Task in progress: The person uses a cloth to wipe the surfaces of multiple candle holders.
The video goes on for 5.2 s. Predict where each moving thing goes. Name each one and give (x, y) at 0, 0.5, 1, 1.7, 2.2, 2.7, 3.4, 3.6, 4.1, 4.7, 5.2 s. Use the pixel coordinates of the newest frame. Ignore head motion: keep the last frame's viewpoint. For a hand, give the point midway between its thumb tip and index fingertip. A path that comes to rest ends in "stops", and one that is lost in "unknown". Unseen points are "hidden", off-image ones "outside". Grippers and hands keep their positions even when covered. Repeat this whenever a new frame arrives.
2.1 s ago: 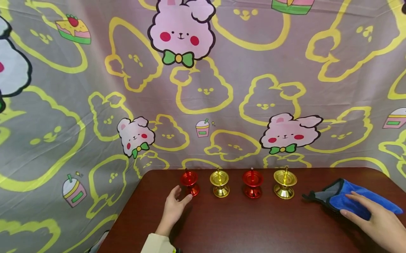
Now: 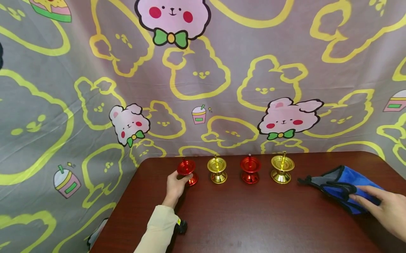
red metallic candle holder: (187, 172) (197, 182) (222, 199) (253, 216) (258, 217) (255, 216) (259, 224) (261, 226) (262, 226) (259, 222) (267, 226)
blue and gray cloth: (348, 188) (344, 197) (336, 209) (304, 216) (299, 218) (299, 216) (292, 221) stops
left hand: (190, 174) (200, 182) (225, 200) (256, 217) (261, 218) (259, 216) (264, 225) (266, 227) (267, 228) (263, 226) (269, 231)
right hand: (353, 191) (346, 198) (327, 204) (295, 212) (286, 220) (290, 221) (279, 226) (277, 225) (274, 225) (269, 221) (281, 221)

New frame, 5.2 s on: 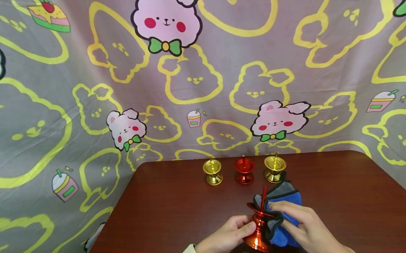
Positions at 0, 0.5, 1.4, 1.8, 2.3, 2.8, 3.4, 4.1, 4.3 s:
red metallic candle holder: (259, 222) (259, 222) (254, 215) (254, 216) (261, 222) (258, 224) (255, 221) (255, 217) (259, 219)
left hand: (261, 227) (261, 227) (257, 221) (258, 221) (258, 224) (261, 226) (260, 223) (260, 217) (255, 217)

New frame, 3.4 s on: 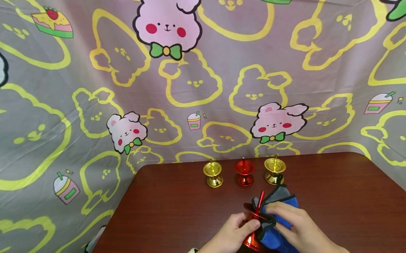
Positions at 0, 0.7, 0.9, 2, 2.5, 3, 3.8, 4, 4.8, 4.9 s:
red metallic candle holder: (255, 222) (256, 218) (259, 220) (257, 220) (255, 217) (252, 214) (251, 214) (250, 213) (251, 218) (251, 218)
left hand: (261, 224) (260, 218) (255, 218) (258, 223) (258, 222) (258, 221) (255, 220) (254, 218) (257, 222) (258, 223)
right hand: (267, 220) (265, 215) (272, 213) (269, 216) (266, 216) (260, 216) (265, 217) (272, 206) (268, 201) (267, 202)

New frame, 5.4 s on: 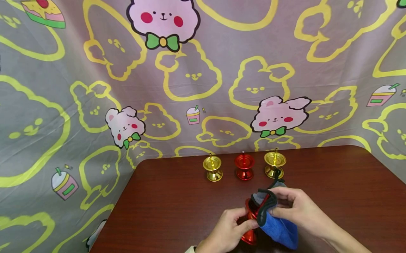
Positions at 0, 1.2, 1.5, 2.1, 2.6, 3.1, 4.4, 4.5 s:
red metallic candle holder: (252, 217) (251, 217) (250, 218) (249, 221) (229, 207) (242, 199) (250, 198) (250, 198)
blue and gray cloth: (277, 219) (275, 219) (275, 219) (275, 221) (292, 190) (286, 205) (278, 207) (278, 207)
left hand: (259, 222) (258, 222) (259, 220) (259, 222) (233, 210) (243, 199) (250, 201) (250, 201)
right hand: (266, 203) (259, 199) (260, 204) (264, 201) (314, 168) (290, 184) (260, 195) (260, 196)

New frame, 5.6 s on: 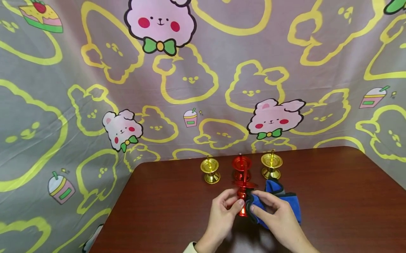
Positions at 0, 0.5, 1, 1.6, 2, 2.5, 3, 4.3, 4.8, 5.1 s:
red metallic candle holder: (244, 195) (245, 195) (245, 194) (247, 195) (246, 197) (250, 198) (247, 196) (253, 196) (241, 190) (241, 192)
blue and gray cloth: (275, 206) (274, 206) (274, 205) (273, 209) (273, 209) (275, 211) (275, 211) (275, 214) (268, 210) (268, 211)
right hand: (250, 199) (251, 197) (251, 195) (250, 194) (251, 193) (254, 189) (258, 191) (255, 191) (249, 190) (249, 190)

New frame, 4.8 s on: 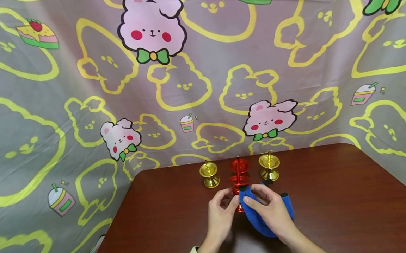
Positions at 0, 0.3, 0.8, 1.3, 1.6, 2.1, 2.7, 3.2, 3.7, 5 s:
red metallic candle holder: (239, 191) (239, 193) (240, 195) (243, 197) (241, 193) (240, 195) (240, 197) (242, 199) (240, 193) (240, 203)
blue and gray cloth: (266, 210) (266, 211) (269, 211) (269, 213) (268, 213) (265, 215) (266, 216) (268, 217) (266, 215) (267, 218)
left hand: (237, 194) (240, 197) (242, 198) (244, 200) (240, 195) (240, 199) (241, 198) (241, 200) (237, 196) (239, 203)

